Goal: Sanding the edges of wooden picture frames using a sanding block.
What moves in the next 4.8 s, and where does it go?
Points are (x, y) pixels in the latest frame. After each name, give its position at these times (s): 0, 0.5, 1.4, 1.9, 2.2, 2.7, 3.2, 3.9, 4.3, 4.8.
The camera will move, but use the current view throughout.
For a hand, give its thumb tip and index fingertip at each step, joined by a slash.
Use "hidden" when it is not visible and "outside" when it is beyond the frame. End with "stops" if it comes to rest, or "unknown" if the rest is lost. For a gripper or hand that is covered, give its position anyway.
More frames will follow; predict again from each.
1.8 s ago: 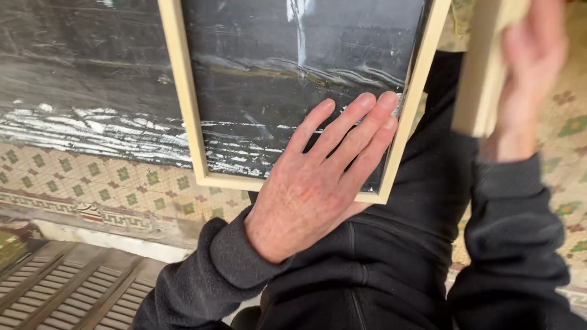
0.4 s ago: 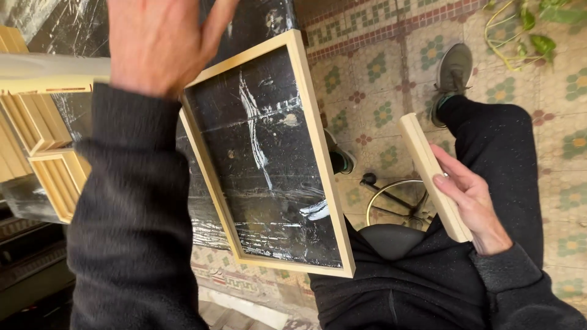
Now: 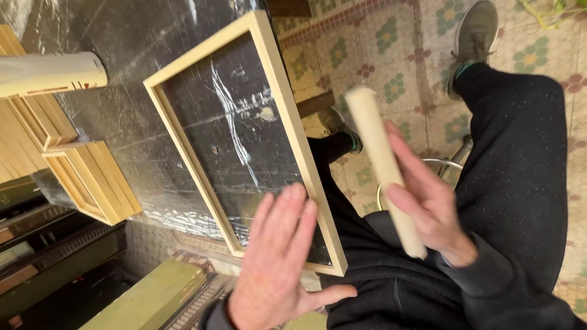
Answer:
light wooden picture frame: (243, 151) (243, 145) (251, 147) (251, 153) (253, 154) (248, 165) (242, 162) (265, 175) (261, 188) (263, 189)
long wooden sanding block: (385, 172) (326, 199) (311, 148) (333, 211) (306, 66) (327, 78) (388, 69) (382, 177) (372, 242) (374, 222)
left hand: (354, 291)/(307, 201) (345, 272)/(318, 203) (343, 275)/(320, 205) (345, 277)/(324, 208) (343, 279)/(321, 205) (349, 266)/(334, 197) (352, 251)/(336, 199) (357, 245)/(349, 208) (358, 244)/(336, 211) (369, 253)/(338, 211)
right hand: (394, 185)/(397, 137) (343, 236)/(342, 198) (336, 192)/(329, 157) (346, 227)/(345, 188) (308, 80)/(311, 24) (322, 102)/(329, 36) (423, 79)/(404, 37) (360, 191)/(400, 126) (358, 241)/(398, 189) (363, 226)/(390, 183)

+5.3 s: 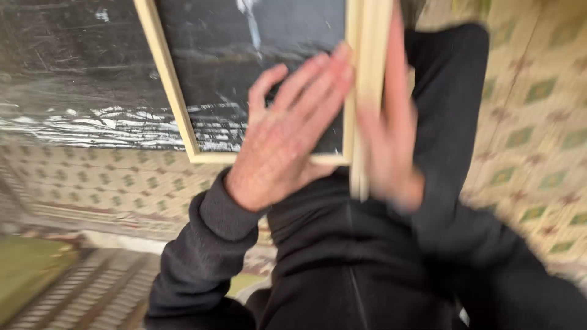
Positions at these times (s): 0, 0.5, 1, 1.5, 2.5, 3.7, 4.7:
light wooden picture frame: (257, 46) (270, 36) (257, 38) (264, 64) (222, 78) (201, 42) (224, 24)
long wooden sanding block: (371, 82) (339, 78) (335, 59) (349, 67) outside (356, 162) outside
left hand: (333, 175)/(342, 71) (329, 163)/(326, 69) (318, 158)/(317, 65) (325, 156)/(327, 67) (346, 159)/(343, 75) (333, 164)/(330, 92) (333, 164)/(327, 91)
right hand: (362, 74)/(369, 28) (338, 61)/(336, 29) (333, 86)/(353, 31) (344, 90)/(362, 43) outside (359, 157)/(379, 106) outside

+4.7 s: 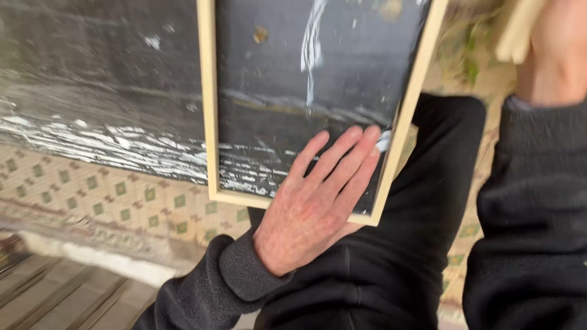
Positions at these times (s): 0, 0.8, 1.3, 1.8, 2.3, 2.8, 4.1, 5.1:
light wooden picture frame: (312, 82) (355, 1) (355, 1) (355, 1) (355, 1) (355, 1) (325, 285) (273, 39)
long wooden sanding block: (520, 26) (426, 105) (422, 109) (427, 104) (433, 105) (399, 9) (440, 125) (449, 173)
left hand: (359, 213)/(372, 145) (373, 216)/(395, 197) (374, 123)/(378, 48) (368, 122)/(365, 14) (380, 63)/outside (352, 118)/(338, 32) unknown
right hand: (493, 12)/(495, 0) (426, 106)/(432, 74) (422, 111)/(433, 79) (426, 109)/(436, 77) (427, 118)/(446, 81) (392, 72)/(438, 4) (438, 132)/(461, 91) (467, 204)/(463, 125)

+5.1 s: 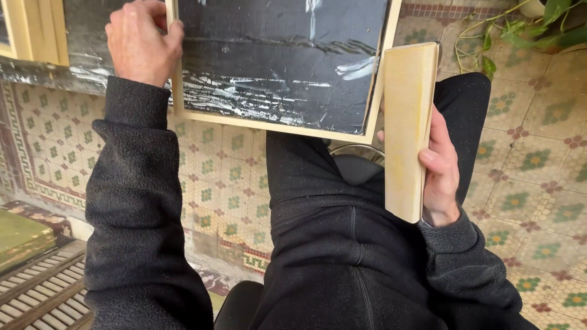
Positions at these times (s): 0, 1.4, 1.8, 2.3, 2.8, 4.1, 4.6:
light wooden picture frame: (280, 46) (275, 55) (273, 58) (269, 65) (264, 58) (275, 53) (274, 35)
long wooden sanding block: (408, 130) (401, 138) (392, 120) (382, 120) (383, 109) (383, 146) (391, 108)
left hand: (173, 23)/(165, 18) (363, 154)/(371, 94) (363, 153)/(368, 93) (361, 157)/(365, 101) (357, 157)/(362, 93) (357, 149)/(374, 87) (363, 145)/(360, 90)
right hand: (421, 150)/(418, 93) (395, 161)/(423, 118) (382, 135)/(417, 95) (374, 122)/(411, 83) (374, 108)/(412, 64) (381, 134)/(409, 87) (382, 109)/(415, 50)

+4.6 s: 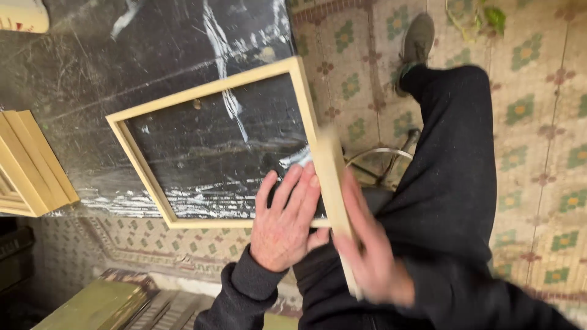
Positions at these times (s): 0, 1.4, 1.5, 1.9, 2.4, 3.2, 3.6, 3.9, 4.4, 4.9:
light wooden picture frame: (225, 151) (233, 166) (240, 166) (240, 169) (237, 171) (238, 173) (233, 167) (239, 166) (238, 164) (234, 161)
long wooden sanding block: (338, 211) (338, 197) (328, 122) (336, 152) (345, 117) (345, 235) (337, 220) (352, 117) (328, 156) (348, 186)
left hand: (334, 228)/(314, 179) (334, 230)/(320, 185) (335, 230)/(322, 185) (343, 236)/(320, 191) (335, 231)/(316, 188) (343, 234)/(320, 189) (338, 234)/(315, 184) (345, 241)/(326, 188) (344, 236)/(325, 184) (340, 232)/(319, 181)
right hand: (332, 208)/(342, 152) (327, 200)/(345, 142) (320, 132)/(336, 74) (321, 163)/(340, 102) (337, 115)/(355, 65) (337, 239)/(361, 188) (329, 227)/(350, 173) (349, 104)/(367, 54) (359, 199)/(341, 126) (380, 228)/(365, 155)

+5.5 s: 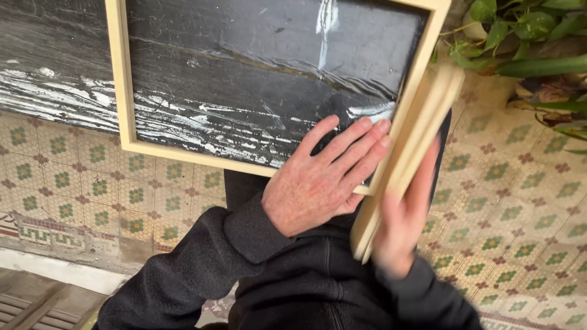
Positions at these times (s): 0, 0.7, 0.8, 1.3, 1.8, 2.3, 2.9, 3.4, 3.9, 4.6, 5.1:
light wooden picture frame: (271, 78) (263, 74) (260, 86) (261, 83) (266, 78) (267, 83) (277, 79) (299, 72) (290, 65) stops
long wooden sanding block: (409, 160) (420, 111) (433, 81) (436, 79) (435, 79) (429, 92) (468, 78) (393, 133) (384, 131) stops
left hand: (363, 197)/(385, 136) (364, 190)/(377, 136) (363, 192)/(380, 138) (362, 190)/(381, 136) (360, 194)/(382, 135) (359, 196)/(378, 138) (359, 201)/(378, 138) (370, 194)/(389, 134) (371, 192)/(378, 167) (382, 88)/outside (331, 176)/(353, 158)
right hand: (393, 163)/(438, 117) (398, 145)/(428, 103) (417, 82)/(447, 32) (455, 56)/outside (431, 87)/(464, 36) (405, 137)/(447, 91) (500, 45)/(499, 28) (394, 136)/(398, 109) (383, 133)/(388, 107) stops

